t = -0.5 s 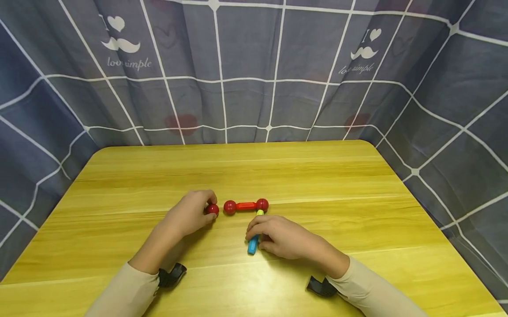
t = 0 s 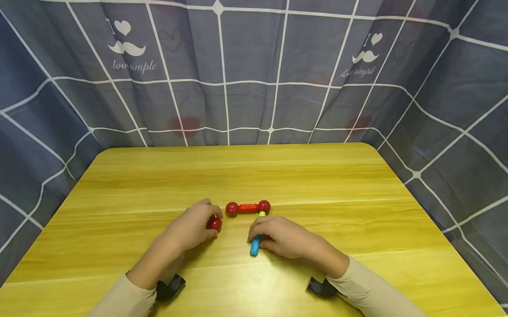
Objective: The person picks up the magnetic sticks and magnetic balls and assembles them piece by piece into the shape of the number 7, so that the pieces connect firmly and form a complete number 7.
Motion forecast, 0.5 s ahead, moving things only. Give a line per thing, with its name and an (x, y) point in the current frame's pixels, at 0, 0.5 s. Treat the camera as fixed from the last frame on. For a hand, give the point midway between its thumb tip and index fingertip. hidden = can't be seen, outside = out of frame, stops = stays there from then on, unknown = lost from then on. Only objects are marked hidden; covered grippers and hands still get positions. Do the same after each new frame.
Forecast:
red magnetic ball: (215, 225) (227, 239)
left hand: (217, 229) (225, 244)

